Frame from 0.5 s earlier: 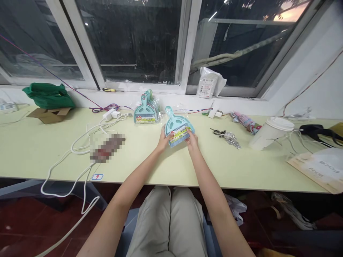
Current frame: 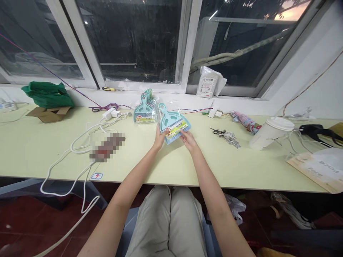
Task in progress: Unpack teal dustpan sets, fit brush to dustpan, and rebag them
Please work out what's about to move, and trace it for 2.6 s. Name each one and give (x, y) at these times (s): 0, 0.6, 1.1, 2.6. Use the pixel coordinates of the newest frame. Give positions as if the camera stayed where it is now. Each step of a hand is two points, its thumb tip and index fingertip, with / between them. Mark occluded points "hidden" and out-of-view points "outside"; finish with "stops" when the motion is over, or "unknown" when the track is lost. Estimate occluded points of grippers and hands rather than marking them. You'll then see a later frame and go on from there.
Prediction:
left hand: (170, 130)/(164, 121) (173, 130)/(173, 127) (169, 129)/(166, 123) (174, 147)/(170, 124)
right hand: (181, 129)/(182, 128) (181, 130)/(185, 127) (178, 131)/(180, 130) (186, 133)/(190, 131)

